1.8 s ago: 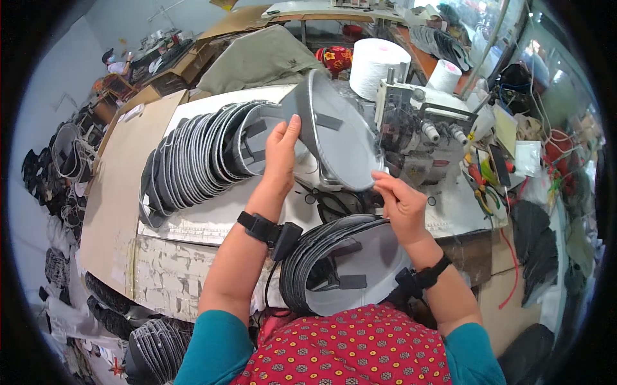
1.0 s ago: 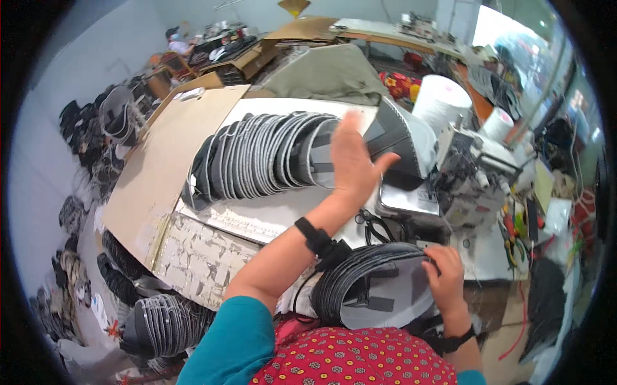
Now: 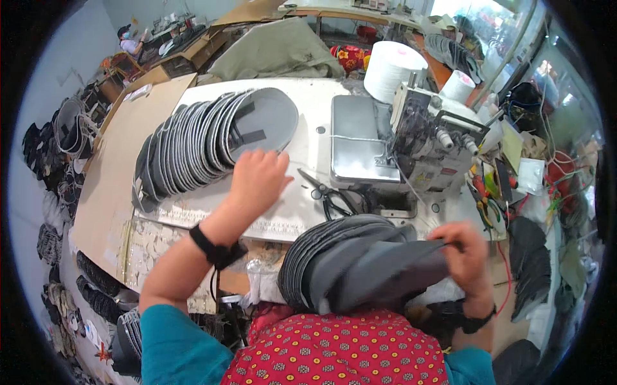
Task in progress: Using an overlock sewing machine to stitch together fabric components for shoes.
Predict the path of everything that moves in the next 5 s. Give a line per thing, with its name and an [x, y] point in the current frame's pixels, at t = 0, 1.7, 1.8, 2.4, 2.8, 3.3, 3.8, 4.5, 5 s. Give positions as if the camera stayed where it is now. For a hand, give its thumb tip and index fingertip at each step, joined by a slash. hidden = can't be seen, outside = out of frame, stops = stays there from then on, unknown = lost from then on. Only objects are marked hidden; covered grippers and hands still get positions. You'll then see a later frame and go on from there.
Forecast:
gray fabric shoe upper: [381, 271] [362, 149] [372, 146] [405, 148] [360, 159] [345, 135] [360, 119] [263, 118] [298, 114]
gray fabric shoe upper: hidden [366, 273] [366, 273] [366, 273] [366, 273] [366, 273] [369, 268] [392, 233] [365, 142]
left hand: [286, 176]/[280, 159] [354, 198]/[360, 186] [350, 196]/[359, 185] [357, 168]/[362, 140] [318, 134]/[324, 140] [306, 121]/[306, 132] [354, 153]/[340, 142] [257, 158]/[264, 143] [329, 109]/[340, 114]
right hand: [437, 246]/[443, 239] [394, 189]/[394, 183] [393, 193]/[394, 187] [386, 192]/[386, 182] [382, 221]/[382, 213] [384, 189]/[387, 175] [400, 228]/[406, 221] [453, 203]/[457, 194] [390, 177]/[385, 174]

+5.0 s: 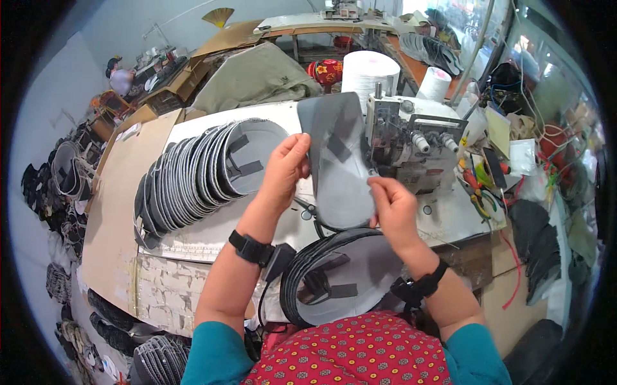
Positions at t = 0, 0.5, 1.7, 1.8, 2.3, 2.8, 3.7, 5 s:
gray fabric shoe upper: [337, 162] [319, 176] [359, 176] [348, 184] [324, 144] [328, 174] [267, 170] [260, 157]
gray fabric shoe upper: [347, 279] [347, 279] [347, 279] [347, 279] [347, 279] [347, 279] [387, 281] [330, 182]
left hand: [303, 134]/[315, 136] [304, 190]/[302, 203] [341, 188]/[339, 166] [328, 181]/[325, 169] [283, 132]/[289, 147] [344, 217]/[341, 210] [248, 197]/[252, 178] [337, 221]/[332, 214]
right hand: [373, 189]/[369, 187] [378, 197]/[378, 183] [373, 219]/[372, 204] [375, 228]/[371, 217] [368, 205]/[370, 196] [384, 201]/[388, 195] [462, 220]/[462, 224] [379, 196]/[376, 186]

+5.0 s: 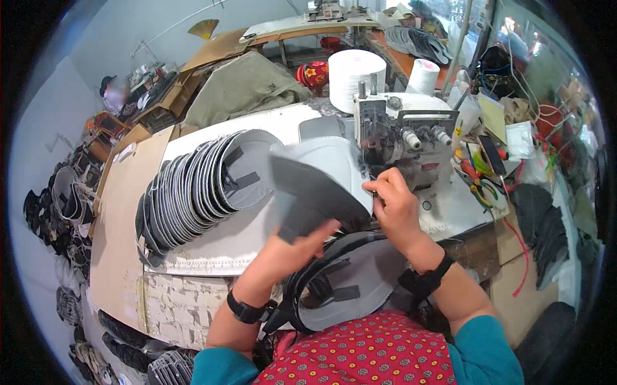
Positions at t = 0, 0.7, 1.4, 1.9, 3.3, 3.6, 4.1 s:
gray fabric shoe upper: [323, 188] [338, 140] [325, 170] [309, 182] [268, 150] [257, 155] [247, 163]
gray fabric shoe upper: [349, 287] [349, 287] [349, 287] [349, 287] [348, 257] [330, 189] [317, 152]
left hand: [334, 226]/[329, 219] [318, 186]/[311, 149] [283, 157]/[295, 166] [288, 184]/[292, 203] [265, 188]/[277, 170] [277, 190]/[274, 179] [285, 141]/[290, 153]
right hand: [376, 197]/[371, 187] [361, 199]/[362, 192] [377, 216]/[374, 212] [370, 200]/[371, 182] [401, 209]/[391, 192] [385, 204]/[373, 196] [358, 211]/[357, 197]

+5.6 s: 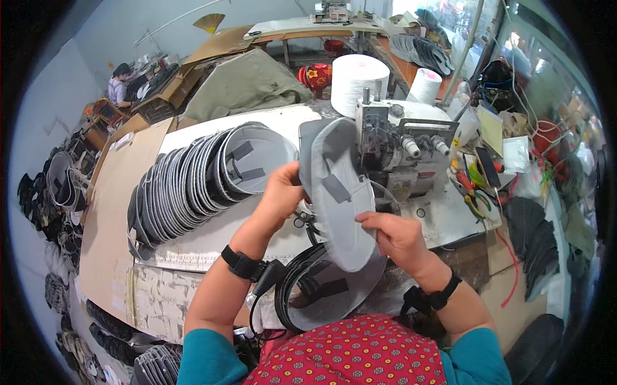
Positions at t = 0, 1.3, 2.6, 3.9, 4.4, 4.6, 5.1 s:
gray fabric shoe upper: [339, 193] [308, 139] [246, 162] stops
gray fabric shoe upper: [333, 291] [333, 291] [325, 165] [352, 136] [329, 184] [324, 159] [309, 184]
left hand: [319, 190]/[320, 183] [303, 154]/[277, 132] [278, 146]/[299, 152] [323, 183]/[312, 149] [297, 172]/[302, 180] [274, 146]/[291, 157] [301, 203]/[307, 222]
right hand: [377, 227]/[370, 220] [354, 258]/[348, 229] [365, 196]/[362, 189] [359, 199]/[365, 195] [370, 237]/[368, 229] [367, 222]/[368, 214] [368, 205]/[374, 187]

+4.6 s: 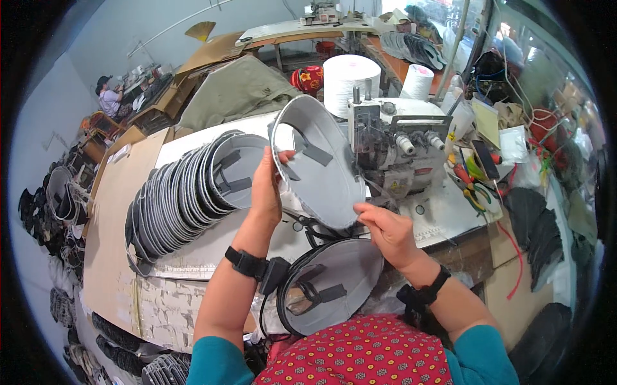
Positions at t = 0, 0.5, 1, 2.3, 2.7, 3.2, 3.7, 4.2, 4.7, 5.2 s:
gray fabric shoe upper: [316, 162] [303, 189] [298, 131] [241, 168] [241, 168] [241, 168] [241, 168] [241, 168] [241, 168] hidden
gray fabric shoe upper: [334, 287] [334, 287] [321, 292] [305, 182] [320, 182] [336, 138] [325, 188] [301, 178] [281, 153] [236, 166]
gray fabric shoe upper: hidden hidden hidden [328, 288] [328, 288] [328, 288] [328, 288] [328, 288] [317, 292] [343, 292]
left hand: [267, 151]/[285, 162] [296, 207]/[304, 226] [316, 165]/[321, 140] [287, 182]/[285, 197] [322, 230]/[326, 217] [310, 176]/[300, 145] [291, 180]/[295, 188] [277, 172]/[280, 184] [291, 158]/[240, 145] [253, 204]/[260, 185]
right hand: [364, 222]/[364, 214] [364, 205]/[369, 187] [348, 260]/[342, 244] [359, 210]/[360, 195] [363, 206]/[361, 197] [355, 198]/[355, 191] [369, 238]/[361, 233] [362, 206]/[360, 194] [348, 249]/[347, 232] [403, 253]/[404, 249]

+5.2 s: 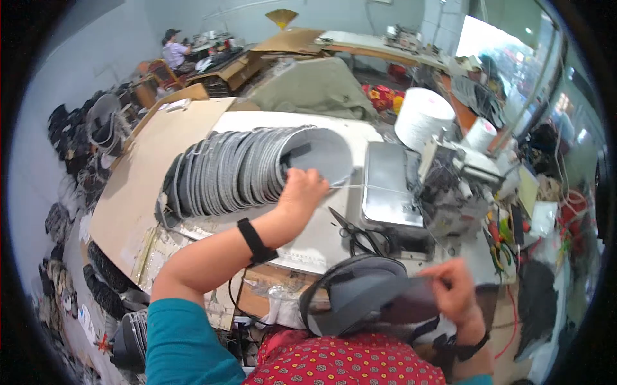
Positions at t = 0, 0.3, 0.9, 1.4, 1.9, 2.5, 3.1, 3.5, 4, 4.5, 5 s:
gray fabric shoe upper: [316, 157] [324, 160] [346, 165] [346, 165] [346, 165] [346, 165] [346, 165] [346, 165] hidden hidden hidden
gray fabric shoe upper: [378, 300] [383, 214] [372, 180] [401, 191] [421, 182] [387, 172] [388, 178] [377, 145] [310, 163] [320, 164] [320, 164]
gray fabric shoe upper: hidden [357, 295] [357, 295] [357, 295] [357, 295] [357, 295] [357, 295] [347, 299] [385, 206] [385, 174] [381, 200]
left hand: [306, 197]/[318, 181] [326, 204]/[320, 195] [350, 168]/[342, 180] [366, 236]/[380, 222] [377, 206]/[381, 178] [337, 146]/[348, 155] [385, 210]/[372, 186] [358, 182]/[367, 172] [300, 201]/[298, 191] [350, 149]/[352, 160] [388, 241]/[387, 222]
right hand: [431, 283]/[435, 278] [427, 236]/[420, 228] [398, 236]/[405, 221] [408, 238]/[411, 232] [406, 233]/[407, 221] [404, 238]/[404, 232] [408, 258]/[412, 246] [381, 280]/[377, 266] [421, 239]/[416, 228] [399, 235]/[401, 225] [413, 228]/[416, 217]

